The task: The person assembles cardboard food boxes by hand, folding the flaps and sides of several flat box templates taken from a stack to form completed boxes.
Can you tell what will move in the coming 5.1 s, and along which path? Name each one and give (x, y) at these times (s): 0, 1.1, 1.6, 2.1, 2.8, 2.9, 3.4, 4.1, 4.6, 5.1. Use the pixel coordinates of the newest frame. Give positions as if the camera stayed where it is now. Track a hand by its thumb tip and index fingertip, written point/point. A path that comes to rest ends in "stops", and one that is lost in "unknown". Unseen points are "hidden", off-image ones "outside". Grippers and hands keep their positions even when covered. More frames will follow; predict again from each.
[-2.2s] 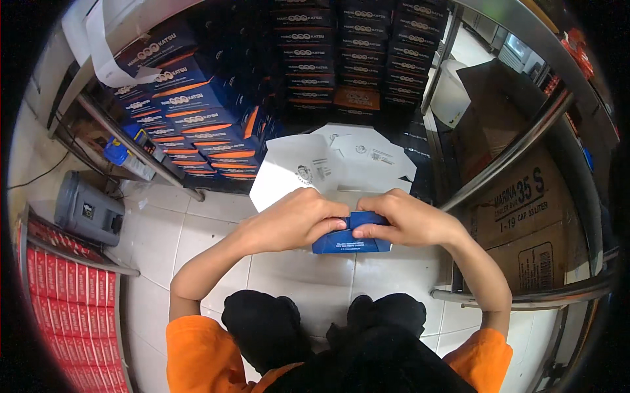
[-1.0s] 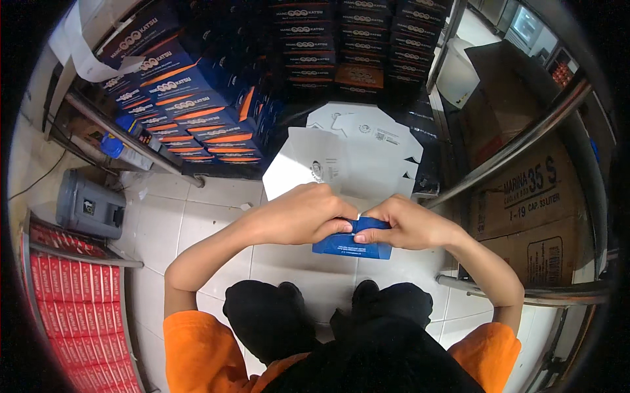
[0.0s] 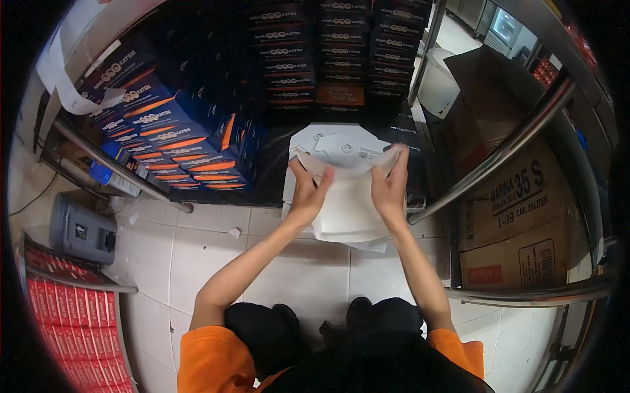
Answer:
blue and orange cardboard food box: (348, 196) (339, 189) (338, 187) (338, 186) (345, 166) (342, 135) (339, 82) stops
blue and orange cardboard food box: (349, 152) (349, 152) (349, 152) (349, 152) (349, 152) (349, 152) (349, 152) (350, 188) (352, 169) (342, 181)
left hand: (312, 164)/(307, 159) (309, 176)/(310, 182) (312, 181)/(312, 167) (318, 210)/(329, 184) (310, 169)/(307, 160) (305, 153)/(301, 145) (304, 183)/(298, 170) (388, 212)/(381, 199) (346, 158)/(350, 161) (365, 186)/(365, 191)
right hand: (374, 169)/(381, 148) (370, 188)/(369, 188) (360, 201)/(363, 169) (357, 213)/(351, 190) (369, 178)/(376, 165) (373, 145)/(380, 141) (369, 87)/(375, 89) (448, 197)/(436, 194) (389, 197)/(381, 172) (366, 202)/(362, 190)

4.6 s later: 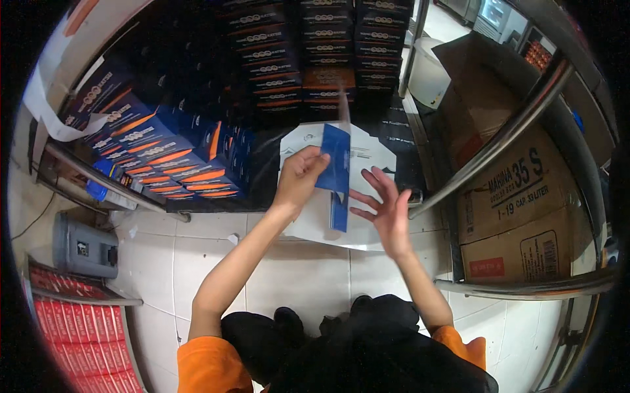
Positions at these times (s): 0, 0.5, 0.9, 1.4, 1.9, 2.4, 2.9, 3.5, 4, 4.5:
blue and orange cardboard food box: (338, 172) (327, 184) (342, 185) (272, 175) (278, 178) (284, 210) (295, 161) (229, 233) (215, 240) (212, 253)
left hand: (334, 159)/(338, 161) (355, 187)/(356, 191) (331, 176)/(336, 178) (292, 169)/(308, 167) (310, 195)/(326, 194) (308, 189)/(310, 208) (269, 184)/(270, 167) (281, 188)/(292, 175) (280, 196)/(299, 197) (285, 210)/(304, 200)
right hand: (379, 197)/(371, 170) (356, 204)/(353, 190) (396, 194)/(388, 201) (316, 223)/(302, 190) (362, 161)/(350, 139) (330, 190)/(334, 177) (396, 126)/(393, 119) (326, 212)/(313, 194) (318, 216)/(300, 207) (314, 213)/(295, 205)

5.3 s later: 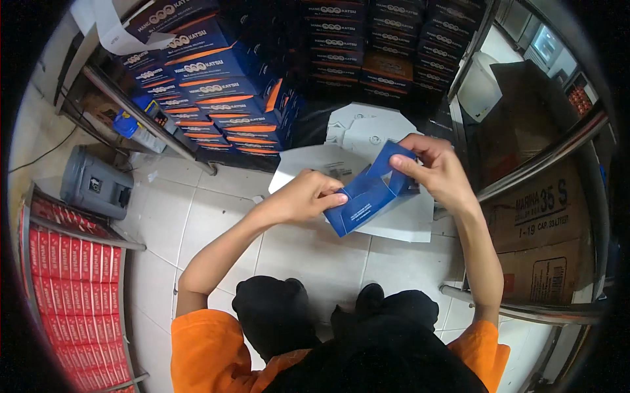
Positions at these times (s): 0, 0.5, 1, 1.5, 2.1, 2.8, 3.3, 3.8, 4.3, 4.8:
blue and orange cardboard food box: (359, 187) (348, 194) (407, 150) (395, 158) (385, 176) (380, 180) (381, 176) (392, 170) (389, 60) (398, 57)
blue and orange cardboard food box: (379, 147) (379, 147) (379, 147) (379, 147) (379, 147) (379, 147) (379, 147) (379, 147) (379, 147) (403, 168)
left hand: (345, 200)/(341, 202) (353, 220)/(347, 216) (346, 139)/(336, 117) (363, 133)/(354, 118) (339, 146)/(350, 161) (350, 168)/(351, 155) (354, 191)/(367, 171) (353, 159)/(351, 150) (375, 166)/(371, 151) (428, 201)/(415, 192)
right hand: (391, 165)/(391, 163) (365, 220)/(374, 213) (364, 209)/(380, 206) (419, 157)/(433, 137) (419, 180)/(419, 165) (402, 190)/(412, 167) (392, 206)/(389, 179) (402, 187)/(414, 172) (414, 68)/(411, 72) (446, 184)/(434, 201)

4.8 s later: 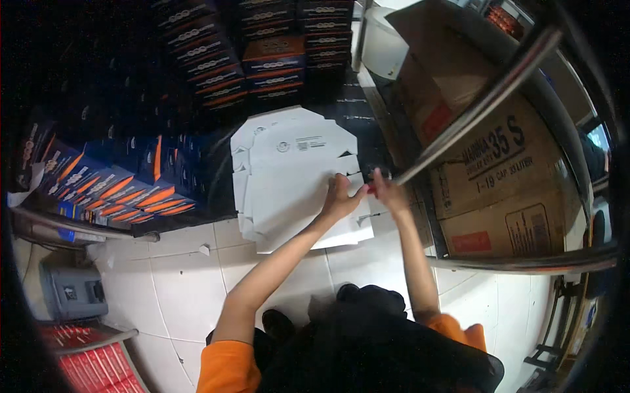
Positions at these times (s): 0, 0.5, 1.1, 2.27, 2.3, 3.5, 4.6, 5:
blue and orange cardboard food box: (303, 185) (304, 173) (251, 169) (266, 239) (267, 238) (255, 200) (194, 257) (243, 265)
left hand: (360, 189)/(343, 184) (298, 144)/(307, 151) (267, 180)/(294, 169) (276, 224)/(272, 237) (279, 224)/(276, 236) (215, 226)/(227, 203) (243, 241)/(258, 244) (273, 273)/(273, 267)
right hand: (372, 165)/(368, 184) (355, 204)/(347, 175) (288, 219)/(305, 156) (294, 263)/(281, 211) (298, 269)/(282, 209) (260, 271)/(238, 258) (247, 239)/(238, 227) (304, 243)/(296, 223)

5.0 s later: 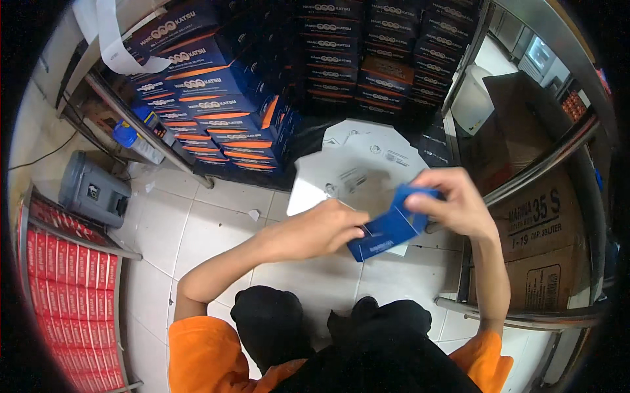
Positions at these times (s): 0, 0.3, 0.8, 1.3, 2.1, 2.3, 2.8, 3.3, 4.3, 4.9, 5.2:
blue and orange cardboard food box: (364, 206) (357, 201) (401, 170) (405, 187) (388, 185) (386, 184) (389, 178) (394, 179) (388, 50) (408, 55) (408, 55)
blue and orange cardboard food box: (379, 157) (379, 157) (379, 157) (379, 157) (379, 157) (379, 157) (379, 157) (379, 157) (379, 157) (374, 179) (387, 183)
left hand: (359, 234)/(359, 231) (355, 230)/(353, 223) (353, 164)/(350, 126) (364, 159)/(355, 142) (343, 171)/(345, 175) (342, 181)/(344, 176) (352, 207)/(369, 184) (348, 207)/(356, 181) (336, 153)/(338, 147) (418, 218)/(400, 193) (395, 194)/(390, 191)
right hand: (410, 210)/(404, 197) (404, 207)/(410, 204) (381, 244)/(386, 229) (433, 179)/(431, 174) (413, 199)/(408, 191) (400, 200)/(401, 191) (385, 224)/(385, 189) (390, 217)/(393, 194) (426, 62)/(421, 70) (436, 215)/(411, 221) (409, 219)/(405, 222)

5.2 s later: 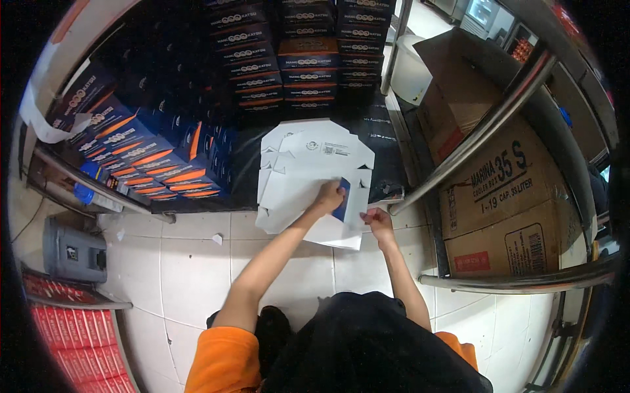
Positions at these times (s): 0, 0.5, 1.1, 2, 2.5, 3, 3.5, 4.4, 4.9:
blue and orange cardboard food box: (320, 185) (288, 187) (269, 153) (274, 168) (274, 187) (266, 195) (259, 210) (280, 171) (283, 180)
left hand: (343, 189)/(339, 187) (273, 157)/(289, 153) (286, 171)/(307, 175) (330, 205)/(338, 206) (337, 209)/(342, 215) (331, 218)/(335, 196) (335, 222)/(337, 203) (306, 193)/(312, 180) (322, 210)/(332, 206)
right hand: (364, 210)/(363, 214) (292, 255)/(291, 192) (315, 246)/(304, 198) (330, 208)/(318, 182) (335, 197)/(318, 180) (350, 206)/(319, 199) (355, 209)/(321, 204) (320, 217)/(316, 197) (321, 212)/(315, 187)

